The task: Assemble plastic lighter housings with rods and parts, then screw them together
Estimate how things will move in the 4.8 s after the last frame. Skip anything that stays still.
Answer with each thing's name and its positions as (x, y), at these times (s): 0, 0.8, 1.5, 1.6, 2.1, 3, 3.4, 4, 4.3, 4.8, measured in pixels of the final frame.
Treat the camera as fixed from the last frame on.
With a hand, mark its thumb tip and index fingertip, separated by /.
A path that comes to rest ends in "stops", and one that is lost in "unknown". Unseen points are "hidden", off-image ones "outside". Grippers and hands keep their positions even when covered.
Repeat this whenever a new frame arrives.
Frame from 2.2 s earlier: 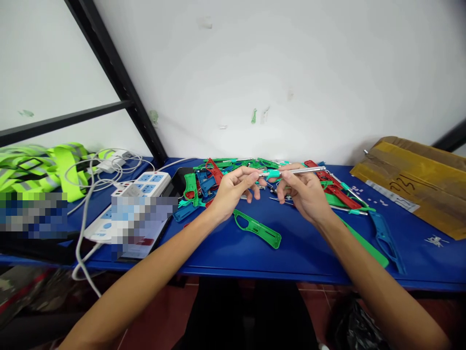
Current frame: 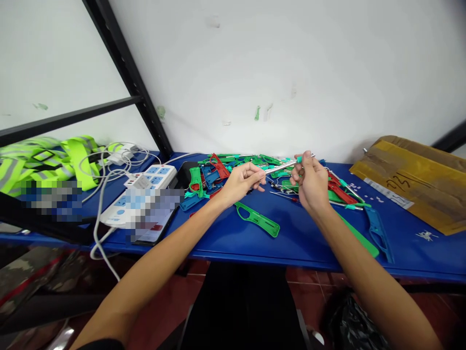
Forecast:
metal lighter rod with teal sleeve: (285, 165) (273, 182) (259, 179) (249, 193) (246, 215) (245, 214) (256, 214) (256, 216) (254, 216) (236, 219)
green lighter housing half: (258, 220) (258, 220) (279, 231) (283, 229) (281, 226) (278, 221) (289, 224) (289, 226) (288, 222) (273, 224)
left hand: (271, 171)/(262, 176) (275, 187)/(259, 187) (285, 245)/(274, 223) (296, 250)/(282, 223) (245, 218)/(251, 213) (244, 216)/(249, 206) (254, 216)/(259, 214) (258, 218)/(261, 220) (256, 218)/(258, 218) (243, 222)/(247, 219)
right hand: (307, 147)/(296, 157) (268, 170)/(263, 180) (262, 185)/(261, 184) (261, 197)/(257, 197) (255, 219)/(254, 213) (277, 214)/(269, 211) (294, 227)/(291, 210) (295, 230)/(292, 215) (294, 227)/(290, 209) (274, 213)/(272, 216)

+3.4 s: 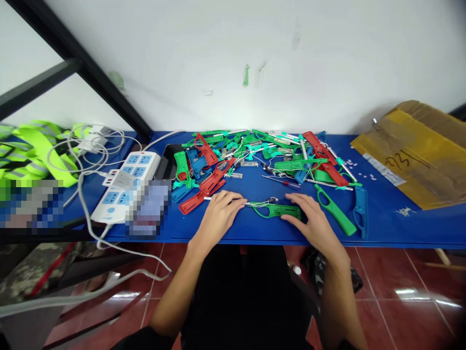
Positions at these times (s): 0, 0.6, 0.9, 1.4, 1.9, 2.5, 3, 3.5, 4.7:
metal lighter rod with teal sleeve: (246, 203) (245, 205) (244, 204) (227, 208) (224, 213) (216, 210) (217, 211) stops
green lighter housing half: (277, 210) (278, 213) (277, 210) (263, 211) (262, 214) (263, 212) (264, 212) (264, 214) (259, 214)
left hand: (243, 206)/(249, 202) (247, 207)/(251, 207) (246, 206)/(248, 205) (233, 212)/(238, 207) (237, 213)/(236, 209) (246, 209)/(249, 206) (249, 209)/(250, 208) (254, 212)/(252, 206) (244, 213)/(249, 211)
right hand: (282, 214)/(281, 197) (283, 216)/(281, 202) (282, 215)/(280, 197) (264, 202)/(262, 202) (264, 212)/(261, 213) (266, 211)/(262, 212) (266, 212)/(262, 213) (266, 212)/(262, 213) (267, 214)/(254, 209)

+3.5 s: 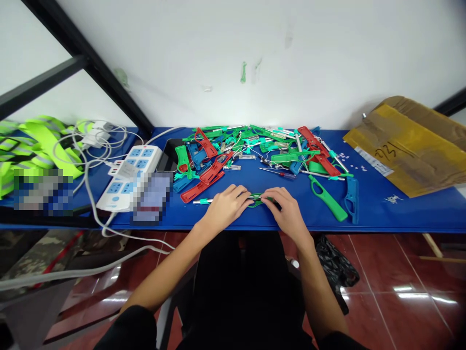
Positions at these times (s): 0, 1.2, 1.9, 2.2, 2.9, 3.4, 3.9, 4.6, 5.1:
left hand: (252, 200)/(250, 196) (243, 201)/(247, 199) (243, 202)/(247, 199) (242, 200)/(247, 198) (244, 207)/(249, 201) (249, 207)/(248, 201) (250, 207)/(248, 201) (251, 211)/(256, 200) (251, 212)/(255, 199)

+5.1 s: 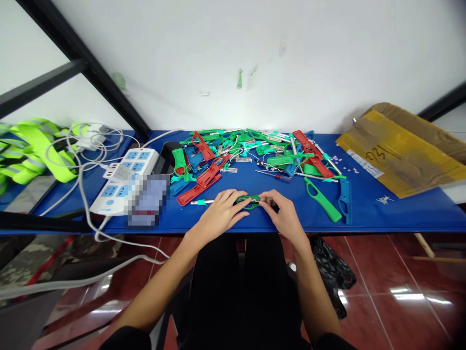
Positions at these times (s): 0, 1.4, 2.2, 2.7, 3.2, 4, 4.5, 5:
left hand: (248, 214)/(252, 201) (251, 201)/(251, 201) (251, 201)/(251, 200) (269, 147)/(268, 146) (268, 149)/(267, 150) (244, 201)/(246, 196) (241, 201)/(243, 201) (246, 204)/(245, 203)

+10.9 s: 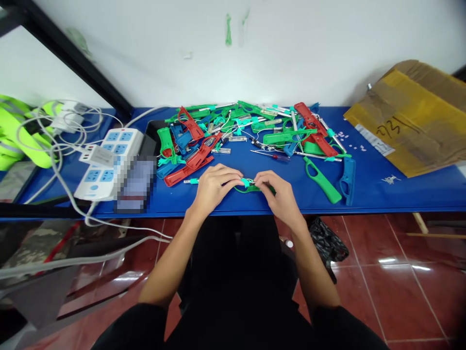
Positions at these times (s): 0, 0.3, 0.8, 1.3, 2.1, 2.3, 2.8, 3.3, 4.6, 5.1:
left hand: (244, 181)/(244, 183) (245, 183)/(243, 184) (244, 182)/(243, 184) (244, 184)/(243, 185) (244, 181)/(244, 182) (244, 181)/(245, 182) (244, 181)/(245, 181) (241, 177)/(246, 179) (239, 180)/(240, 181) (233, 180)/(236, 180)
right hand: (259, 183)/(255, 188) (255, 184)/(255, 186) (255, 184)/(254, 188) (256, 187)/(258, 193) (257, 185)/(253, 189) (260, 184)/(254, 184) (260, 184)/(254, 185) (259, 184)/(254, 185) (248, 185)/(241, 179) (248, 184)/(242, 178)

